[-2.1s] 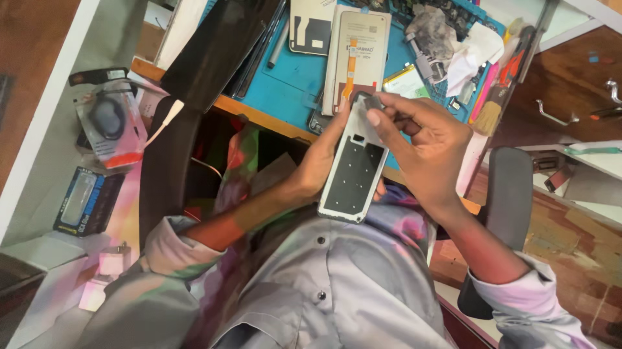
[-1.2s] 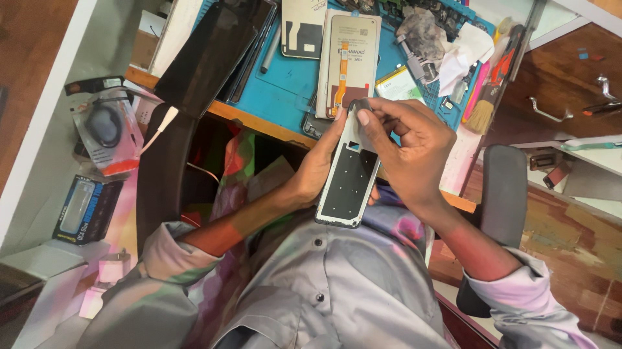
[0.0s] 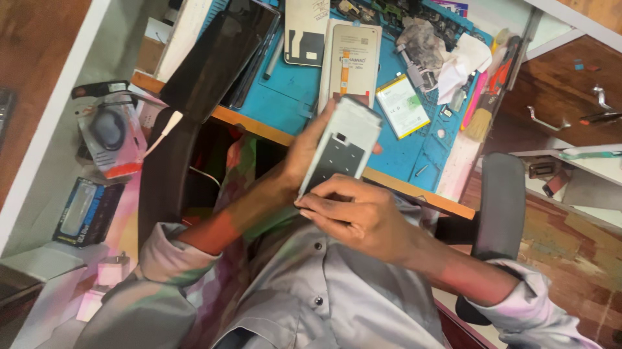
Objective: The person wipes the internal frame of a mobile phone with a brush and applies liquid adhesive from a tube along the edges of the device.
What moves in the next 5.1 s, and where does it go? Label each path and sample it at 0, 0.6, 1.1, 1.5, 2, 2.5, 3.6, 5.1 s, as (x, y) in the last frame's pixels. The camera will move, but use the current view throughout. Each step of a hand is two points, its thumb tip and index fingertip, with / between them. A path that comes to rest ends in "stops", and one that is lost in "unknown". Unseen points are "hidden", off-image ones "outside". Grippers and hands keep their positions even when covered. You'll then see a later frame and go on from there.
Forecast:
phone internal frame, silver and black: (339, 153) (351, 167) (353, 170) (352, 172) (344, 158) (348, 166) (354, 174) (344, 150)
small thin scraping tool: (326, 201) hidden hidden hidden hidden (374, 107) hidden (362, 201)
left hand: (326, 105)/(363, 110) (339, 112)/(384, 156) (340, 115)/(382, 161) (340, 115)/(381, 156) (330, 100)/(369, 109) (335, 112)/(377, 148) (344, 118)/(385, 158) (325, 100)/(367, 114)
right hand: (307, 213)/(300, 198) (375, 121)/(377, 104) (373, 121)/(376, 103) (371, 122)/(376, 107) (337, 162)/(333, 148) (367, 132)/(368, 117) (373, 124)/(378, 107) (329, 208)/(318, 197)

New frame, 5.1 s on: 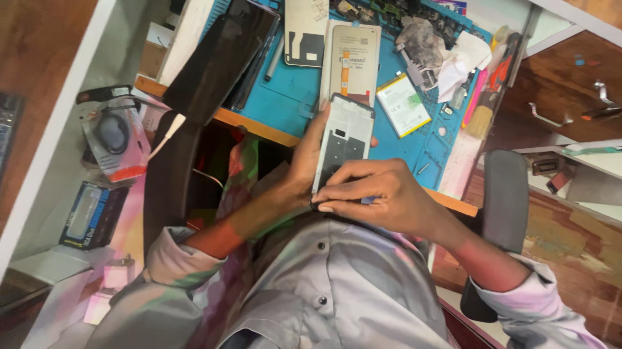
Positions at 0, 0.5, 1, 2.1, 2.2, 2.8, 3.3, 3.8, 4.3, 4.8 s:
phone internal frame, silver and black: (344, 150) (344, 151) (346, 153) (318, 124) (320, 124) (328, 106) (339, 120) (351, 136) (356, 156) (356, 145)
brush with orange-red handle: (497, 80) (497, 80) (497, 80) (497, 80) (497, 80) (517, 84) (472, 129) (435, 160) (464, 150) (492, 165)
left hand: (324, 101)/(366, 114) (326, 99)/(366, 105) (332, 101)/(367, 116) (295, 73)/(348, 89) (296, 74)/(347, 86) (297, 70)/(353, 70) (323, 82)/(375, 89) (338, 101)/(376, 95) (341, 104)/(395, 111) (335, 93)/(392, 93)
right hand: (330, 207)/(318, 196) (335, 204)/(316, 196) (337, 199)/(318, 192) (477, 78)/(489, 84) (464, 95)/(470, 90) (494, 109)/(513, 113) (411, 178)/(409, 153) (407, 114)/(402, 94) (431, 103)/(422, 87) (429, 113)/(414, 98)

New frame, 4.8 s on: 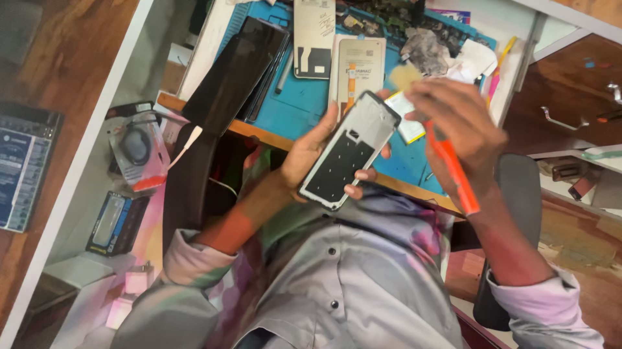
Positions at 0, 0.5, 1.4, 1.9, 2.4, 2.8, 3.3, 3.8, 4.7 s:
phone internal frame, silver and black: (350, 151) (345, 149) (340, 147) (332, 138) (306, 115) (308, 119) (327, 133) (343, 148) (352, 164)
brush with orange-red handle: (445, 155) (483, 149) (428, 156) (453, 159) (370, 207) (397, 172) (399, 211) (380, 245) (433, 177)
left hand: (328, 103)/(381, 101) (330, 110)/(371, 92) (326, 121)/(355, 88) (319, 114)/(346, 80) (278, 87)/(302, 49) (272, 88)/(304, 57) (290, 108)/(319, 74) (308, 119)/(347, 90) (326, 130)/(366, 116)
right hand: (416, 119)/(401, 105) (437, 115)/(441, 105) (397, 127)/(401, 104) (407, 122)/(417, 102) (335, 202)/(331, 182) (375, 161)/(370, 141) (329, 213)/(328, 198) (344, 223)/(320, 205) (392, 146)/(395, 131)

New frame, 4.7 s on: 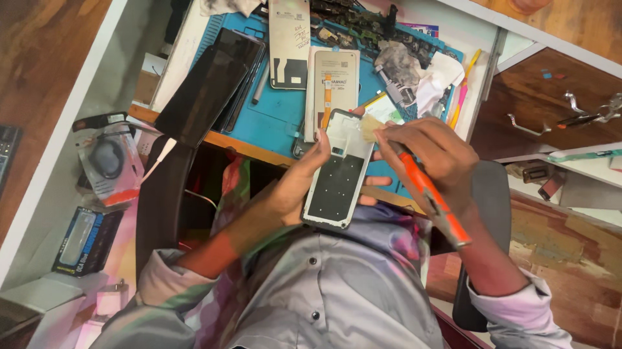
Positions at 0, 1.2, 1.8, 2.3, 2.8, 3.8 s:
phone internal frame, silver and black: (340, 170) (311, 136) (307, 133) (340, 158) (333, 165) (324, 162)
brush with orange-red handle: (418, 182) (450, 155) (382, 218) (408, 197) (389, 209) (391, 219)
left hand: (313, 137)/(353, 123) (277, 96)/(325, 79) (269, 99)/(310, 72) (318, 125)/(351, 107) (309, 112)/(359, 109) (302, 115)/(346, 108)
right hand: (378, 152)/(381, 137) (380, 145)/(382, 136) (328, 200)/(322, 186) (360, 150)/(365, 131) (351, 180)/(347, 168) (347, 189)/(346, 177)

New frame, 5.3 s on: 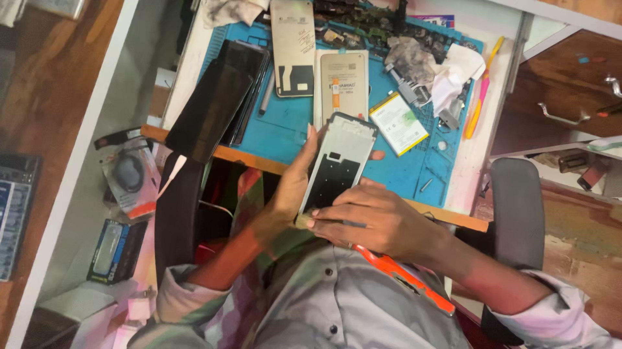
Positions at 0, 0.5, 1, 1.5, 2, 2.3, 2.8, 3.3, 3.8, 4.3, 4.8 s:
phone internal frame, silver and black: (338, 168) (339, 170) (337, 174) (344, 203) (329, 172) (329, 172) (347, 200) (327, 161) (347, 186) (277, 137) (295, 145)
brush with orange-red handle: (384, 264) (412, 202) (414, 210) (388, 237) (479, 184) (448, 199) (401, 237) (382, 238) (429, 210) (408, 129) (515, 82)
left hand: (305, 129)/(358, 125) (326, 147)/(346, 121) (326, 152)/(340, 124) (334, 155)/(350, 131) (298, 128)/(369, 134) (295, 125)/(368, 133) (342, 168)/(381, 132) (293, 142)/(329, 94) (316, 149)/(368, 136) (236, 109)/(256, 73) (285, 113)/(286, 85)
right hand: (331, 238)/(316, 225) (387, 153)/(387, 137) (376, 153)/(374, 137) (367, 178)/(356, 151) (411, 129)/(422, 112) (397, 137)/(416, 112) (370, 181)/(366, 155) (346, 200)/(343, 183) (373, 156)/(369, 136) (381, 168)/(385, 161) (491, 90)/(506, 117)

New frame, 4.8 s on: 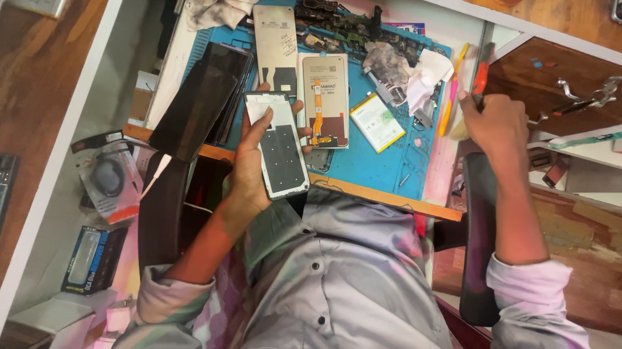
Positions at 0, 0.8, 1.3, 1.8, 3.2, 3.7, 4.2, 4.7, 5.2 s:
phone internal frame, silver and black: (277, 144) (273, 137) (362, 176) (257, 113) (256, 116) (256, 119) (256, 114) (262, 118) (261, 118)
adhesive tube with black tip: hidden hidden hidden hidden hidden hidden hidden (399, 141) (387, 149)
left hand: (266, 113)/(267, 86) (240, 128)/(223, 70) (253, 101)/(312, 92) (208, 96)/(261, 69) (234, 94)/(255, 79) (236, 95)/(260, 87) (238, 91)/(257, 82) (244, 94)/(262, 84) (244, 94)/(261, 84)
right hand: (458, 93)/(472, 119) (330, 173)/(316, 171) (370, 134)/(356, 123) (407, 103)/(396, 108) (513, 52)/(511, 51) (557, 64)/(549, 72) (571, 72)/(553, 83) (390, 145)/(390, 142) (382, 157)/(391, 153)

